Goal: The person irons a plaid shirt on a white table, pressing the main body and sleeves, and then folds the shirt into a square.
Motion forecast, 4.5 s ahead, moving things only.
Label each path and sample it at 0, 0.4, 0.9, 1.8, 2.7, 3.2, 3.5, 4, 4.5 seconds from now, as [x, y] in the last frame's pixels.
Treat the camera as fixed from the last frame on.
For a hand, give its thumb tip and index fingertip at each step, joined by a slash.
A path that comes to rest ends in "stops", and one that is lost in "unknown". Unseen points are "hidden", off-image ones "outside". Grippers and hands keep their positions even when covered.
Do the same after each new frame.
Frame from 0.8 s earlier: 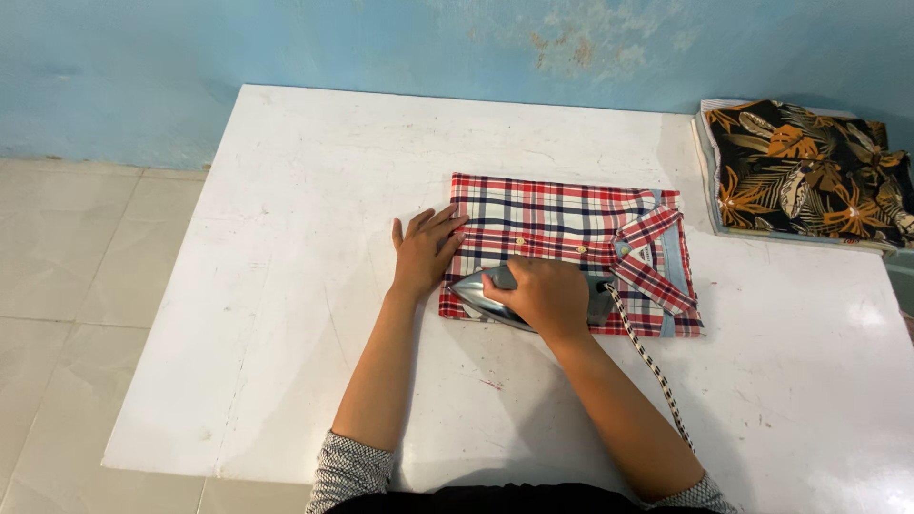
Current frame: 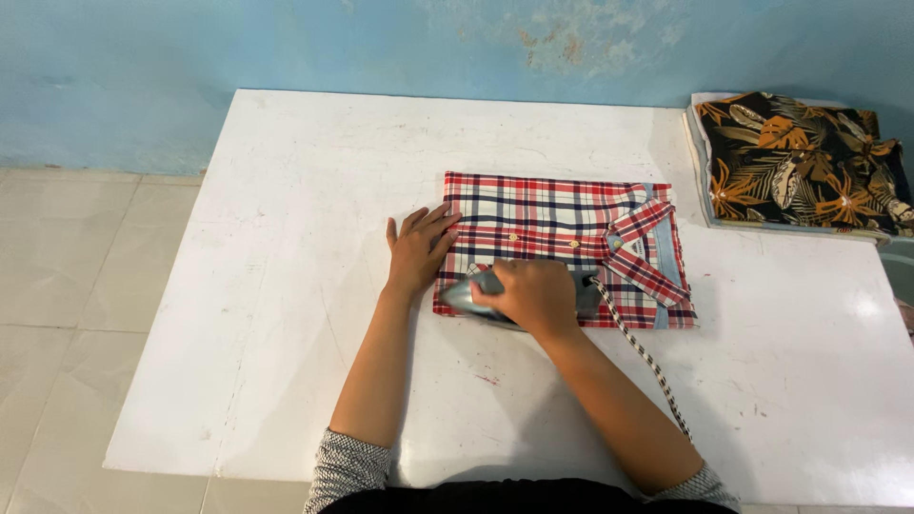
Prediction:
grey clothes iron: [521, 297] [533, 297] [561, 294] [745, 349] [751, 332] [642, 252] [668, 246] [540, 240] [495, 233]
folded red plaid shirt: [564, 250] [564, 250] [564, 250] [561, 248] [552, 299] [539, 304] stops
left hand: [456, 233]/[459, 217] [458, 235]/[461, 220] [456, 243]/[470, 213] [537, 275]/[535, 234] [518, 334]/[512, 294] [451, 249]/[440, 217] [430, 231]/[418, 209] [410, 225]/[414, 212] [366, 211]/[376, 203]
right hand: [467, 285]/[506, 285] [484, 267]/[521, 276] [515, 265]/[555, 280] [690, 294]/[731, 310] [694, 298]/[739, 296] [591, 225]/[626, 232] [618, 212]/[657, 219] [486, 227]/[518, 222] [443, 228]/[480, 222]

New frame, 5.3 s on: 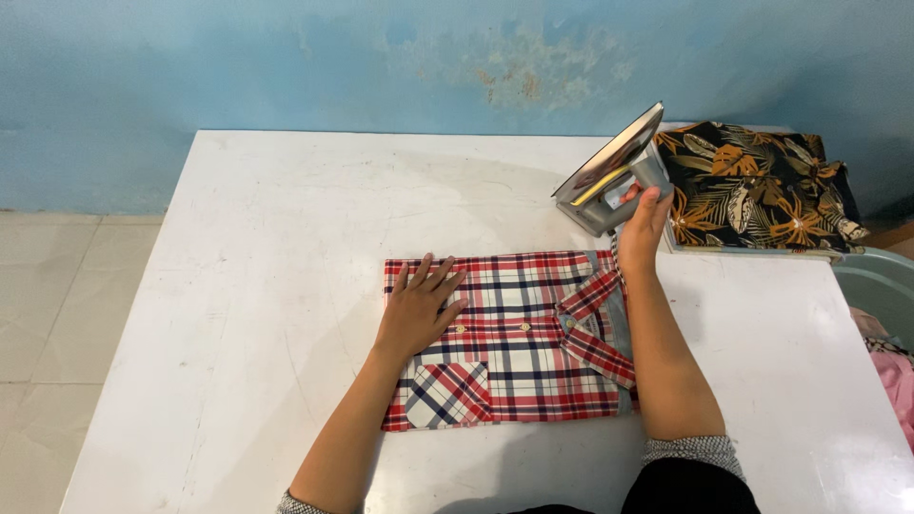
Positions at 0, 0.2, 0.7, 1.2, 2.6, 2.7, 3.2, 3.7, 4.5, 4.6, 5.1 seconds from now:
folded red plaid shirt: [508, 337] [508, 337] [508, 337] [475, 354] outside outside [827, 167] [845, 170] [877, 174] stops
left hand: [466, 300]/[461, 273] [465, 301]/[459, 273] [440, 306]/[440, 276] [378, 344]/[346, 342] [731, 190]/[764, 134] [721, 170]/[750, 113] [688, 193]/[644, 154] [683, 218]/[665, 150] [752, 203]/[724, 154] [750, 206]/[730, 150] [740, 267]/[769, 204]
right hand: [656, 191]/[643, 175] [642, 196]/[635, 178] [603, 263]/[634, 242] [555, 336]/[599, 334] outside outside [774, 247]/[790, 197] [763, 257]/[769, 229] [771, 239]/[796, 211] [785, 241]/[814, 213] [753, 252]/[799, 216]

